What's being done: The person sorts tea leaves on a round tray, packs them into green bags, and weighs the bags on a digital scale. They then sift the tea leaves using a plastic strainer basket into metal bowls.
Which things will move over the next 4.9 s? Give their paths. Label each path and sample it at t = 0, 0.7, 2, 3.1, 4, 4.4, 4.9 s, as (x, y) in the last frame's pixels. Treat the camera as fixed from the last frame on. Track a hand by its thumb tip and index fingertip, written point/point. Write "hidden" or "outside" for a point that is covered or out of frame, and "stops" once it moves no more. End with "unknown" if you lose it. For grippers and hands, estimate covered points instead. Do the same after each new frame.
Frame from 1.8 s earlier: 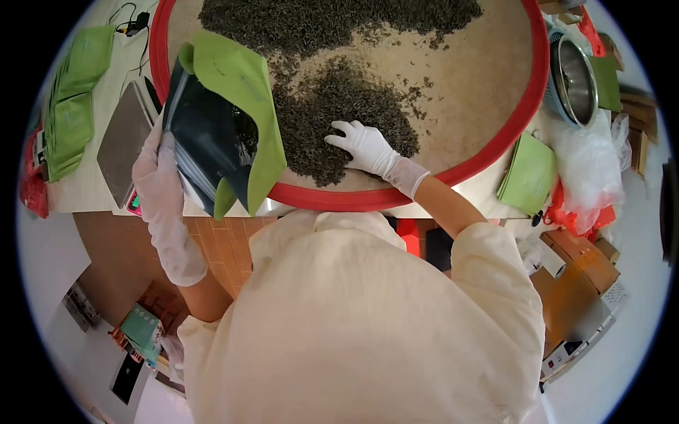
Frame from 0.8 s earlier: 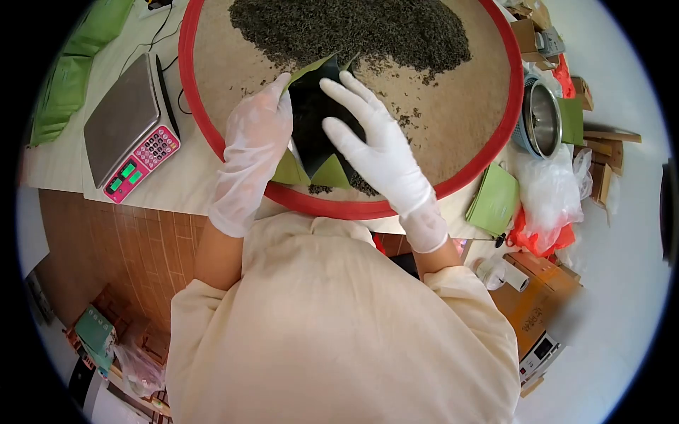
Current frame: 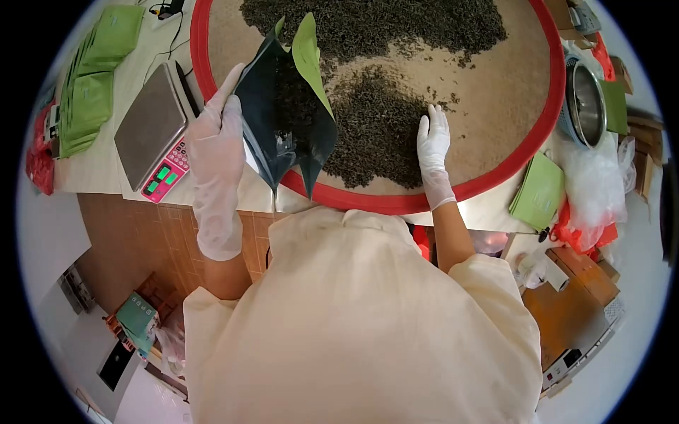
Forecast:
green foil-lined tea bag: (286, 108) (290, 113) (263, 104) (270, 97) (209, 121) (217, 122) (234, 123)
left hand: (232, 100)/(235, 70) (236, 105)/(240, 69) (206, 104)/(205, 79) (219, 85)/(218, 65) (193, 149)/(144, 125) (171, 144)/(144, 115) (162, 119)/(170, 100)
right hand: (424, 118)/(433, 106) (411, 141)/(415, 125) (357, 150)/(354, 132) (387, 55)/(376, 44) (334, 172)/(316, 152) (373, 203)/(354, 174) (351, 175)/(330, 149)

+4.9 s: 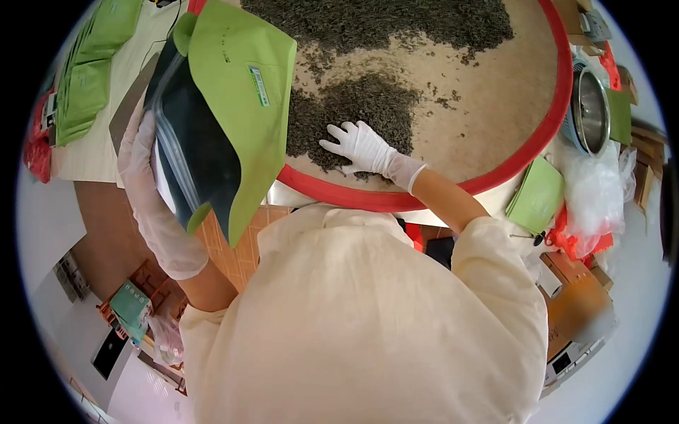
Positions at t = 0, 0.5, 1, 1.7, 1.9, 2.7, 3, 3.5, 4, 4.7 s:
green foil-lined tea bag: (221, 117) (271, 112) (279, 134) (238, 104) (240, 104) (245, 113) (248, 113) (241, 119) (248, 121) (266, 124)
left hand: (147, 114)/(157, 92) (210, 94)/(214, 65) (237, 88)/(244, 61) (177, 99)/(181, 80) (180, 97)/(183, 81) (183, 106)/(185, 93) (185, 107)/(187, 93) (177, 119)/(177, 105) (184, 120)/(182, 106) (205, 112)/(206, 81)
right hand: (345, 170)/(324, 143) (382, 128)/(380, 117) (254, 111)/(270, 66) (355, 120)/(362, 94) (332, 163)/(330, 144) (384, 131)/(391, 112) (338, 156)/(344, 129) (346, 184)/(331, 130) (315, 180)/(310, 140) (366, 136)/(362, 132)

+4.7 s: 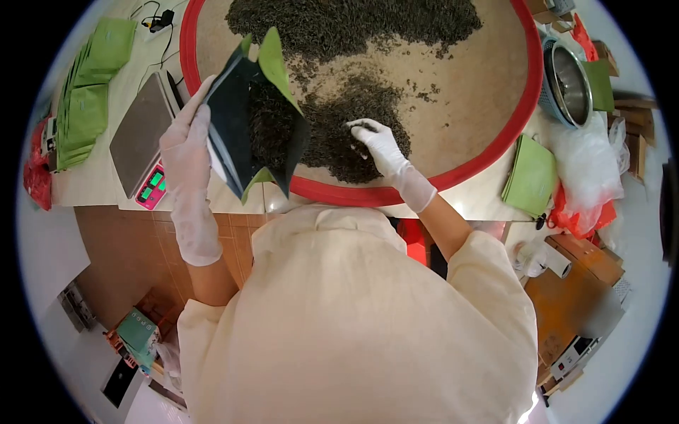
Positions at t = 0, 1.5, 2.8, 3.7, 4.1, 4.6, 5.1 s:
green foil-lined tea bag: (257, 117) (224, 126) (223, 130) (220, 130) (224, 127) (226, 125) (276, 120)
left hand: (203, 107)/(203, 82) (167, 125)/(165, 112) (165, 137)/(165, 122) (165, 137)/(165, 120) (167, 129)/(168, 112) (170, 125)/(171, 104) (220, 90)/(222, 70)
right hand: (352, 131)/(348, 129) (314, 148)/(320, 124) (328, 127)/(331, 107) (308, 164)/(301, 133) (305, 169)/(300, 134) (313, 158)/(309, 142) (365, 79)/(347, 66)

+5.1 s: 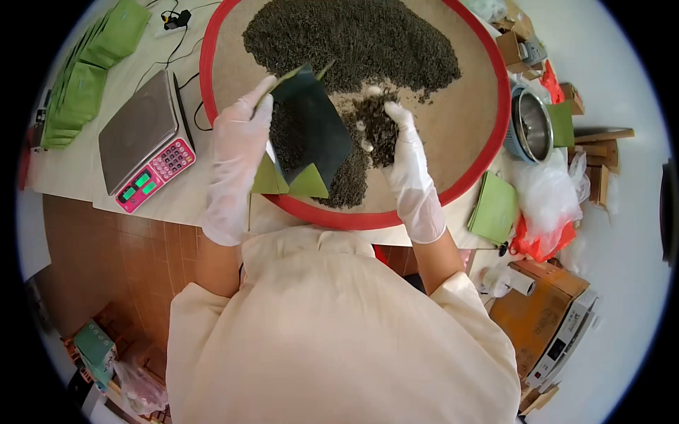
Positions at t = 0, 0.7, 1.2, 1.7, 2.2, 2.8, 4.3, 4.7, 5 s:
green foil-lined tea bag: (302, 132) (271, 118) (205, 124) (224, 135) (230, 148) (245, 153) (243, 153) (241, 153) (234, 161)
left hand: (260, 95)/(262, 78) (216, 89)/(223, 75) (149, 108)/(152, 96) (169, 125)/(171, 110) (172, 138)/(174, 122) (183, 138)/(185, 119) (190, 139)/(193, 119) (185, 141)/(188, 120) (183, 147)/(189, 127)
right hand: (382, 110)/(368, 98) (385, 83)/(362, 79) (311, 123)/(311, 103) (306, 171)/(300, 154) (342, 176)/(339, 159) (352, 139)/(358, 122) (365, 188)/(363, 179) (337, 198)/(341, 170) (318, 205)/(295, 179)

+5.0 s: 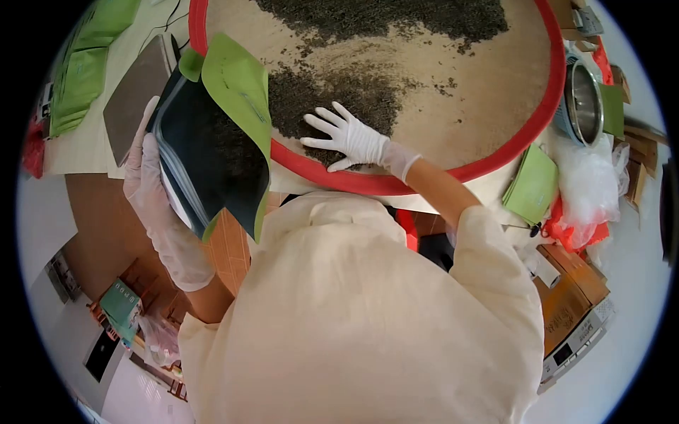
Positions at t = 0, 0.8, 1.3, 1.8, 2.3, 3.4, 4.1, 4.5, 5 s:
green foil-lined tea bag: (212, 136) (238, 111) (307, 100) (293, 101) (194, 106) (202, 116) (190, 129) stops
left hand: (148, 134)/(156, 106) (164, 99)/(174, 66) (258, 65)/(264, 44) (230, 69)/(234, 43) (128, 107)/(135, 81) (124, 124)/(128, 109) (123, 140)/(124, 117) stops
right hand: (331, 168)/(303, 140) (345, 112)/(339, 110) (366, 24)/(339, 18) (393, 42)/(360, 21) (359, 120)/(367, 95) (299, 126)/(292, 105) (310, 108)/(299, 97) (324, 105)/(329, 77) (296, 129)/(290, 98)

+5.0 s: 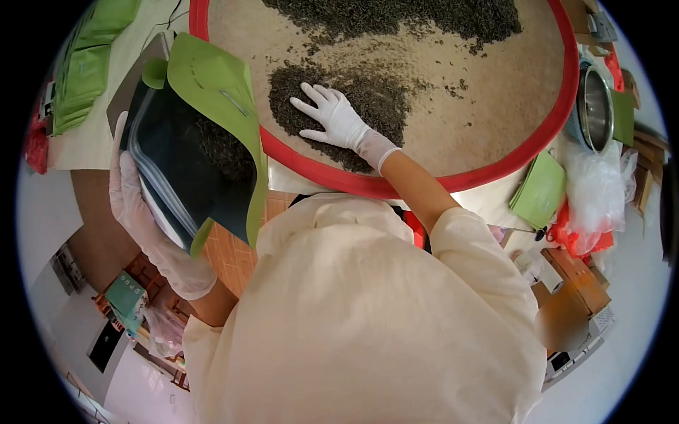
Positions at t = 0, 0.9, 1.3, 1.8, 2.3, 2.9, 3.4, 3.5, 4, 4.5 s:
green foil-lined tea bag: (197, 140) (243, 123) (294, 129) (219, 94) (89, 131) (121, 119) (138, 144) (138, 148) (165, 151) (242, 127)
left hand: (126, 155)/(125, 131) (167, 108)/(171, 74) (240, 91)/(247, 60) (141, 101)/(144, 79) (46, 155)/(48, 144) (62, 155)/(65, 137) (66, 174)/(68, 150) (70, 179)/(71, 155) (88, 156)/(91, 121) (176, 89)/(178, 50)
right hand: (303, 131)/(296, 99) (370, 92)/(355, 94) (297, 79)/(280, 84) (461, 91)/(400, 96) (351, 149)/(372, 120) (342, 143)/(337, 133) (314, 150)/(304, 124) (313, 143)/(305, 123) (366, 86)/(344, 94) (196, 69)/(227, 61)

